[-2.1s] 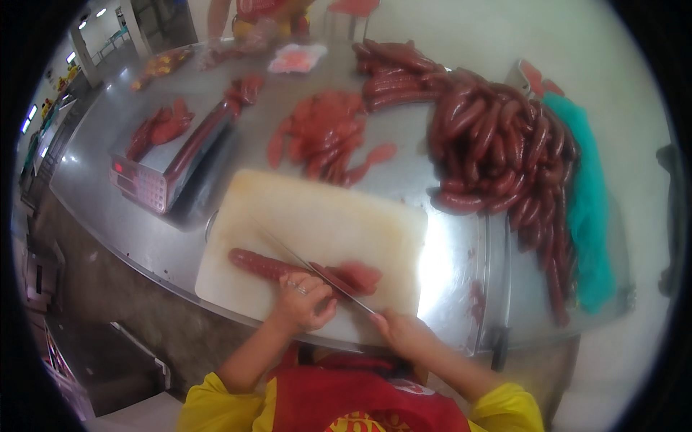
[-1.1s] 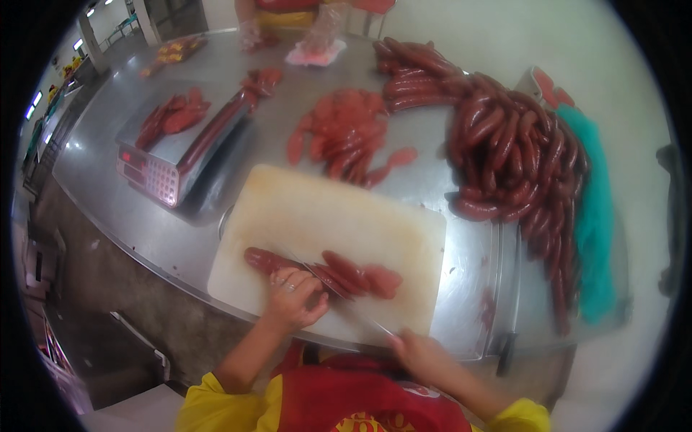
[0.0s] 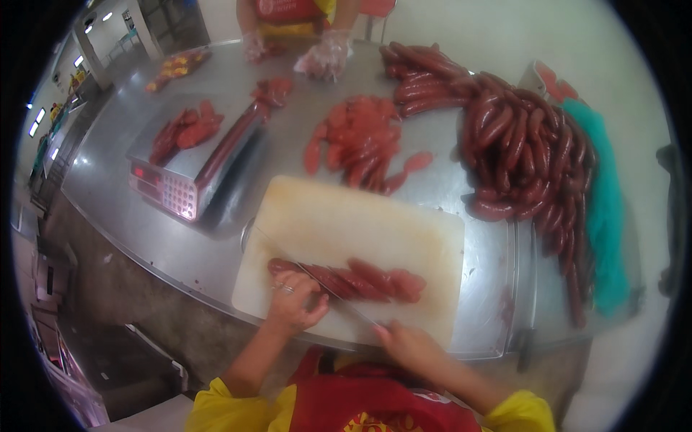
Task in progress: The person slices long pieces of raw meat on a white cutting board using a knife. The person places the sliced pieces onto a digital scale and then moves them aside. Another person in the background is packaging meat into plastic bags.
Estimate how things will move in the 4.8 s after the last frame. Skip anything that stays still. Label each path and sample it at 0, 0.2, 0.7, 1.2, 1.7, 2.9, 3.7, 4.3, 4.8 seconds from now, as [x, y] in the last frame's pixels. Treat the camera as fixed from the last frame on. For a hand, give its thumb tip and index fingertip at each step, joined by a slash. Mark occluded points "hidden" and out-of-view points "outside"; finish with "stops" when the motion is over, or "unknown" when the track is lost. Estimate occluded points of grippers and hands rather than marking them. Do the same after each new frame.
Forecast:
long kitchen knife: [344, 302] [325, 284] [308, 275] [302, 281] [436, 311] [455, 238] [504, 267] [443, 290] [439, 323]
long red sausage: [330, 281] [333, 277] [338, 278] [341, 280] [354, 276] [363, 113] hidden hidden hidden
long red sausage: [432, 106] [432, 106] [432, 106] [432, 106] [432, 106] [432, 106] [444, 107] [348, 282] [352, 283]
left hand: [320, 298]/[315, 289] [310, 291]/[305, 282] [298, 287]/[294, 279] [293, 284]/[289, 276] [318, 236]/[312, 226] [377, 125]/[363, 105] [443, 120]/[435, 114] [326, 291]/[325, 272] [394, 312]/[396, 305]
right hand: [376, 333]/[394, 333] [373, 327]/[389, 327] [354, 315]/[372, 318] [341, 313]/[356, 319] [470, 354]/[459, 378] [473, 287]/[457, 312] [495, 332]/[469, 345] [474, 346]/[468, 350] [484, 354]/[494, 357]

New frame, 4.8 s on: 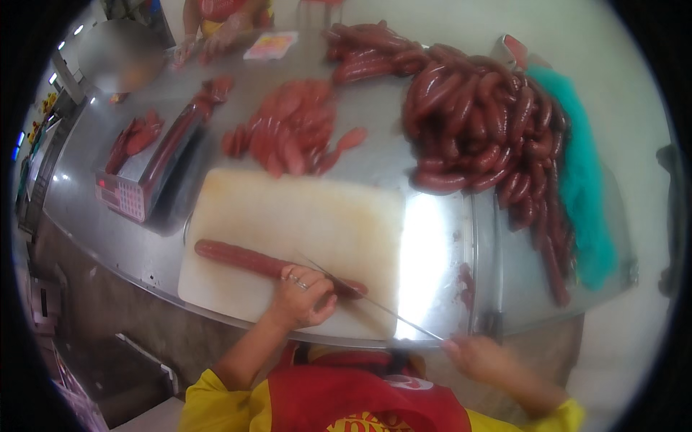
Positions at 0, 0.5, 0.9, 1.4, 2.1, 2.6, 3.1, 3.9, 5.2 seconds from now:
long kitchen knife: [384, 309] [366, 310] [311, 269] [289, 258] [315, 290] [299, 284] [275, 277] [288, 300] [237, 276]
long red sausage: [281, 269] [273, 267] [271, 267] [269, 266] [266, 267] [269, 262] stops
left hand: [330, 297]/[329, 290] [319, 298]/[316, 290] [311, 294]/[305, 285] [301, 292]/[295, 283] [276, 285]/[269, 277] [268, 282]/[260, 274] [255, 279]/[248, 271] [241, 277]/[234, 270] [214, 270]/[207, 262]
right hand: [437, 343]/[452, 346] [423, 351]/[438, 352] [367, 316]/[385, 321] [342, 305]/[362, 309] [369, 336]/[390, 336] [351, 329]/[373, 331] [323, 317]/[348, 318] [334, 337]/[360, 338] [270, 305]/[296, 312]

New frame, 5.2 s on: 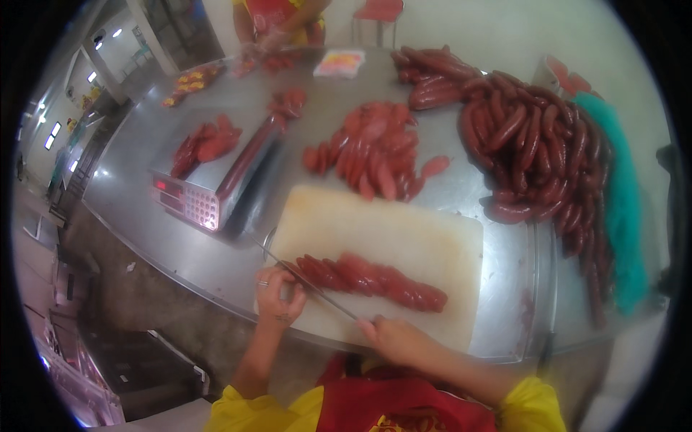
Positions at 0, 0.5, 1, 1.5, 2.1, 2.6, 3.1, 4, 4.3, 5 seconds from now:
long kitchen knife: [322, 295] [414, 323] [440, 330] [421, 168] [509, 267] [521, 275] [467, 288] [411, 285] [460, 326] [411, 288]
long red sausage: [360, 279] [362, 275] [397, 279] [379, 133] hidden hidden hidden hidden hidden hidden
long red sausage: hidden hidden hidden [484, 122] [472, 113] [478, 108] [414, 289] [414, 283] [402, 283] [387, 287]
left hand: [295, 287]/[291, 279] [296, 255]/[295, 247] [407, 285]/[377, 262] [374, 132]/[356, 118] [477, 136]/[464, 131] [459, 127]/[451, 123] [380, 297]/[370, 276] [404, 302]/[403, 297] [402, 302]/[401, 297] [390, 302]/[377, 289]
right hand: [359, 324]/[377, 331] [463, 346]/[465, 371] [468, 344]/[462, 373] [453, 212]/[449, 239] [492, 343]/[487, 342] [509, 343]/[482, 358] [498, 344]/[489, 358] [457, 316]/[465, 317] [505, 355]/[515, 357] [460, 326]/[468, 328]

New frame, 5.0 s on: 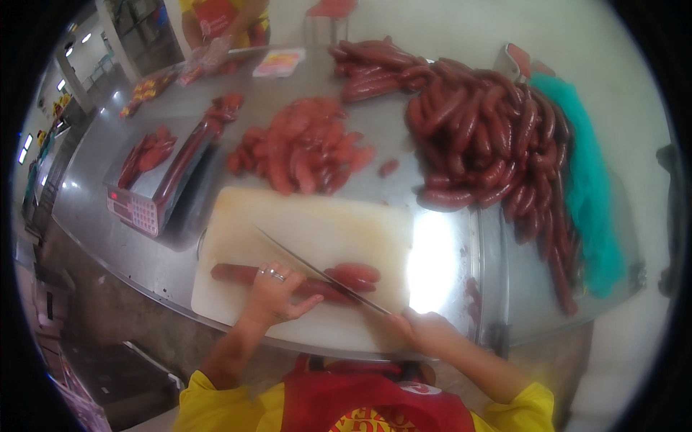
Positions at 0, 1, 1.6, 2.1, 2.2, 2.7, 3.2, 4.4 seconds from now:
long kitchen knife: [337, 283] [362, 318] [345, 313] [313, 298] [332, 313] [303, 299] [263, 280] [240, 274]
long red sausage: [287, 282] [272, 281] [269, 281] [263, 279] [263, 279] [256, 280] [250, 280] [266, 281]
left hand: [316, 298]/[299, 285] [309, 303]/[299, 295] [291, 299]/[281, 291] [278, 295]/[266, 288] [277, 297]/[266, 288] [261, 293]/[253, 287] [251, 293]/[242, 286] [232, 282]/[222, 276]
right hand: [391, 322]/[405, 323] [420, 356]/[441, 355] [405, 348]/[428, 345] [372, 338]/[395, 338] [390, 353]/[416, 352] [354, 336]/[379, 335] [306, 311]/[331, 311] [282, 303]/[306, 306]

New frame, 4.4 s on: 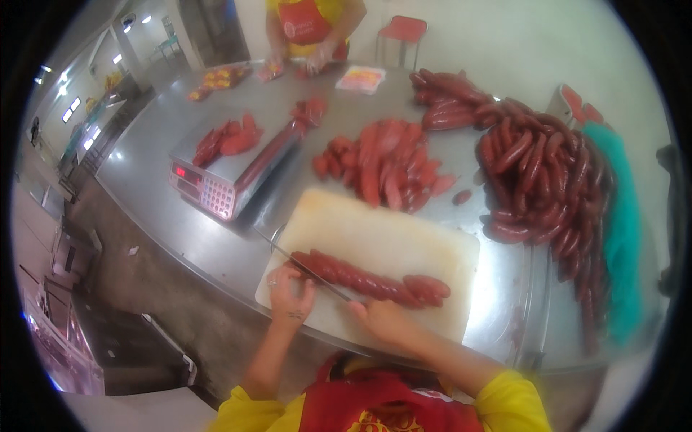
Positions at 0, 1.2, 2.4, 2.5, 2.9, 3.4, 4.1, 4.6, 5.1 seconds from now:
long kitchen knife: [314, 273] [439, 210] [482, 308] [479, 309] [485, 298] [546, 284] [443, 338] [456, 346] [443, 352]
long red sausage: [362, 281] [397, 150] hidden hidden hidden hidden hidden hidden hidden
long red sausage: [452, 124] [452, 124] [452, 124] [456, 119] [468, 125] [472, 180] [394, 311] [396, 305] [390, 301]
left hand: [304, 279]/[296, 272] [408, 172]/[378, 145] [426, 152]/[422, 149] [438, 140]/[435, 136] [453, 144]/[449, 136] [443, 207]/[441, 183] [396, 331]/[405, 324] [411, 330]/[412, 322] [410, 334]/[412, 325]
right hand: [354, 306]/[371, 313] [463, 246]/[451, 281] [477, 355]/[454, 371] [470, 359]/[448, 375] [469, 352]/[447, 364] [509, 357]/[488, 360] [488, 372]/[489, 376] [493, 373]/[499, 377] [489, 388]/[495, 393]

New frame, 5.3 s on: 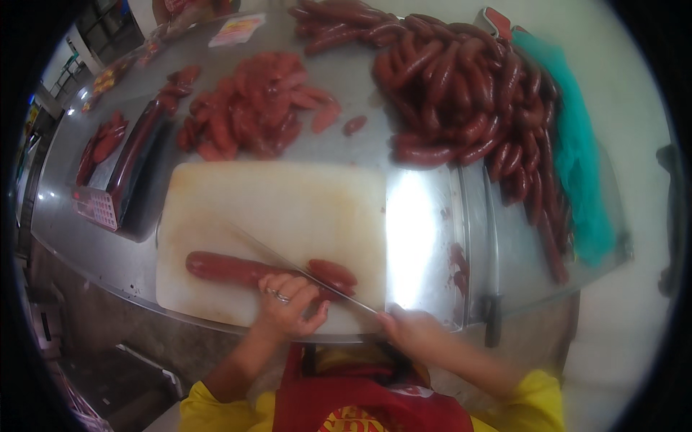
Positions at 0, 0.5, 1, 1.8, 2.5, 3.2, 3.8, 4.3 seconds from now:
long kitchen knife: [319, 281] [337, 306] [349, 318] [277, 270] [256, 263] [276, 287] [263, 289] [237, 269]
long red sausage: [270, 276] [266, 276] [256, 275] [251, 273] [250, 272] stops
left hand: [321, 304]/[315, 295] [307, 302]/[296, 290] [294, 300]/[283, 290] [287, 298]/[275, 288] [272, 299]/[259, 289] [253, 294]/[242, 286] [244, 292]/[233, 282] [232, 288]/[224, 276]
right hand: [380, 318]/[395, 321] [403, 345]/[422, 347] [413, 359]/[431, 356] [338, 318]/[359, 318] [314, 312]/[336, 312] [334, 337]/[356, 337] [330, 344]/[357, 345] [292, 320]/[316, 318]

